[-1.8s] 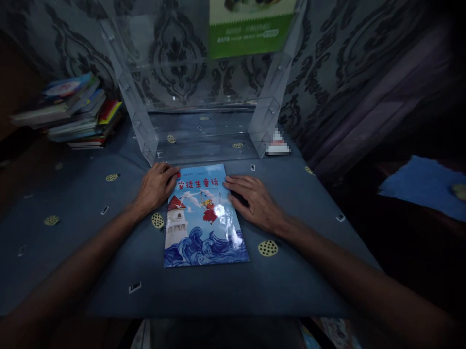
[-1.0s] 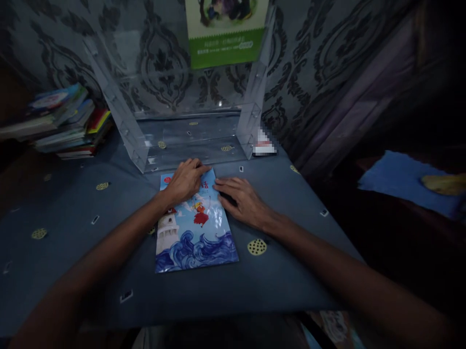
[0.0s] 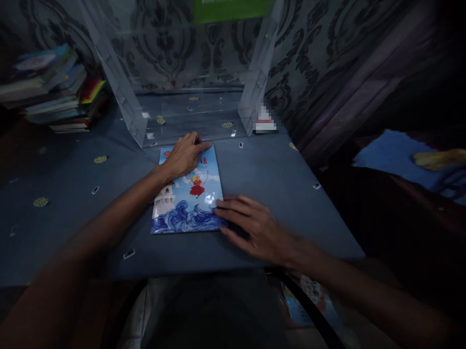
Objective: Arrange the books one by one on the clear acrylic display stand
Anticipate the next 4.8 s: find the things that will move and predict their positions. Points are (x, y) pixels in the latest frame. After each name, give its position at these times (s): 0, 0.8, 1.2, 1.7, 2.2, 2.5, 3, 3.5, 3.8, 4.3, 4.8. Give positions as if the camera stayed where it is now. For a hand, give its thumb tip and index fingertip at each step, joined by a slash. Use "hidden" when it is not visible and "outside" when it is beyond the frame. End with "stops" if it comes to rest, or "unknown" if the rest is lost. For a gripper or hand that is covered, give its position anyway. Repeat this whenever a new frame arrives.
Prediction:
blue fairy-tale picture book: (188, 188) (179, 196) (181, 195) (179, 195) (186, 190) (187, 190) (187, 190) (171, 197) (162, 194) stops
left hand: (198, 151)/(212, 146) (217, 164)/(211, 155) (212, 158)/(208, 150) (195, 157)/(193, 151) (175, 159)/(173, 157) (176, 159)/(173, 156) (173, 159)/(172, 154) (174, 159)/(178, 152) (203, 184)/(189, 169) (198, 173)/(191, 182) (198, 177)/(195, 182)
right hand: (221, 229)/(210, 216) (229, 156)/(223, 136) (229, 157)/(222, 135) (225, 161)/(215, 145) (216, 152)/(207, 140) (212, 160)/(206, 150) (212, 160)/(206, 149) (214, 155)/(206, 149) (216, 157)/(203, 152) (209, 159)/(202, 159) (205, 156)/(203, 162)

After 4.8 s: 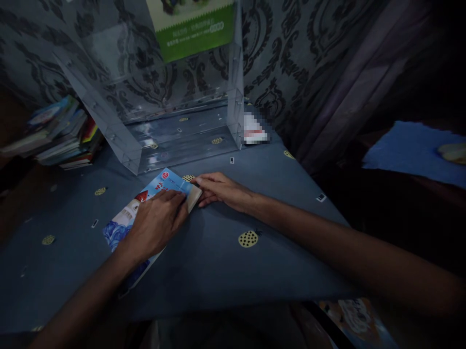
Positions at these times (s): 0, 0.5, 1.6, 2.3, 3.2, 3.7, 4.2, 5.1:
blue fairy-tale picture book: (151, 223) (179, 213) (191, 203) (188, 200) (185, 200) (187, 200) (184, 199) (190, 200)
left hand: (186, 203)/(186, 207) (176, 209)/(176, 191) (174, 191)/(170, 175) (173, 190)/(170, 174) (214, 243)/(208, 229) (210, 239)/(210, 231) (206, 233)/(209, 222) (162, 186)/(162, 173)
right hand: (192, 180)/(189, 187) (201, 165)/(206, 157) (197, 175)/(194, 165) (212, 205)/(203, 194) (224, 239)/(214, 231) (225, 233)/(216, 231) (212, 225)/(207, 222) (197, 175)/(194, 164)

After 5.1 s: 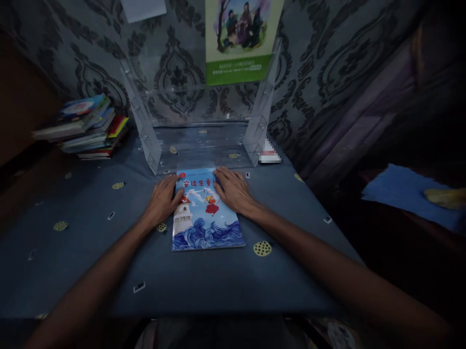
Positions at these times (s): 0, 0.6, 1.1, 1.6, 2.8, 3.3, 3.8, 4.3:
blue fairy-tale picture book: (205, 207) (204, 205) (205, 204) (200, 211) (197, 221) (199, 192) (202, 175) (194, 175)
left hand: (182, 189)/(181, 177) (182, 187)/(183, 181) (180, 185)/(182, 178) (175, 178)/(183, 183) (181, 182)/(186, 188) (184, 170)/(180, 170) (182, 157)/(167, 145) (215, 195)/(183, 156)
right hand: (215, 184)/(212, 173) (214, 184)/(212, 173) (220, 177)/(221, 166) (213, 179)/(206, 181) (222, 193)/(206, 188) (224, 172)/(211, 172) (229, 160)/(215, 160) (218, 156)/(196, 156)

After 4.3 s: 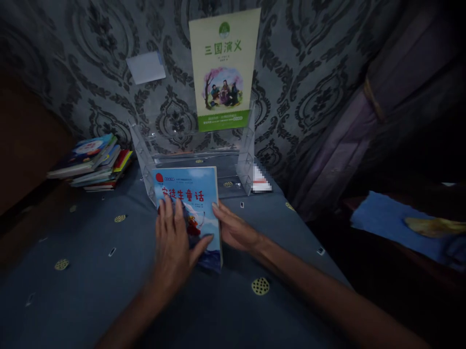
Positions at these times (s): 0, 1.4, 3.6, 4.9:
blue fairy-tale picture book: (189, 216) (203, 221) (190, 209) (213, 243)
left hand: (209, 232)/(179, 198) (205, 239)/(206, 223) (185, 224)/(172, 207) (195, 247)/(206, 229)
right hand: (209, 203)/(191, 198) (214, 212)/(209, 206) (212, 226)/(206, 226) (239, 224)/(224, 223)

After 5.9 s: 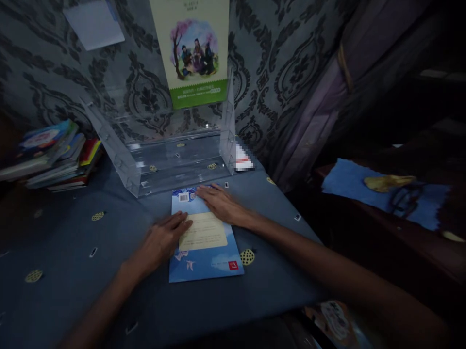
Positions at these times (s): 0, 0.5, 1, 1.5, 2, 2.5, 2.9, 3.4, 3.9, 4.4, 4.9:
blue fairy-tale picture book: (203, 232) (201, 229) (200, 230) (200, 230) (200, 231) (200, 230) (200, 230) (183, 234) (181, 236) (182, 235) (184, 240)
left hand: (175, 232)/(191, 224) (198, 212)/(203, 203) (200, 206)/(206, 197) (188, 193)/(196, 188) (187, 193)/(195, 189) (186, 194)/(195, 189) (204, 214)/(213, 207) (217, 276)/(208, 275) (212, 251)/(209, 235) (211, 252)/(208, 237) (155, 221)/(154, 214)
right hand: (206, 201)/(191, 195) (216, 200)/(208, 190) (238, 262)/(220, 251) (198, 244)/(185, 236) (186, 295)/(165, 296) (219, 219)/(207, 210) (223, 197)/(212, 189) (225, 205)/(216, 197) (225, 216)/(213, 207) (227, 214)/(217, 207) (187, 295)/(174, 258)

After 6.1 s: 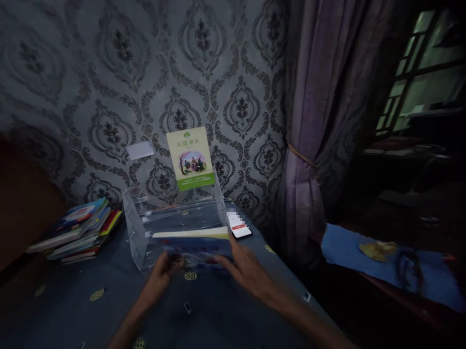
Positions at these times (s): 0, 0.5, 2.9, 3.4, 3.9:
blue fairy-tale picture book: (193, 250) (196, 221) (189, 154) (188, 160) (189, 159)
left hand: (185, 260)/(183, 254) (186, 229)/(183, 228) (176, 165)/(175, 158) unknown
right hand: (218, 256)/(214, 230) (217, 215)/(212, 203) (201, 150)/(201, 142) (205, 157)/(207, 147) (209, 158)/(202, 153)

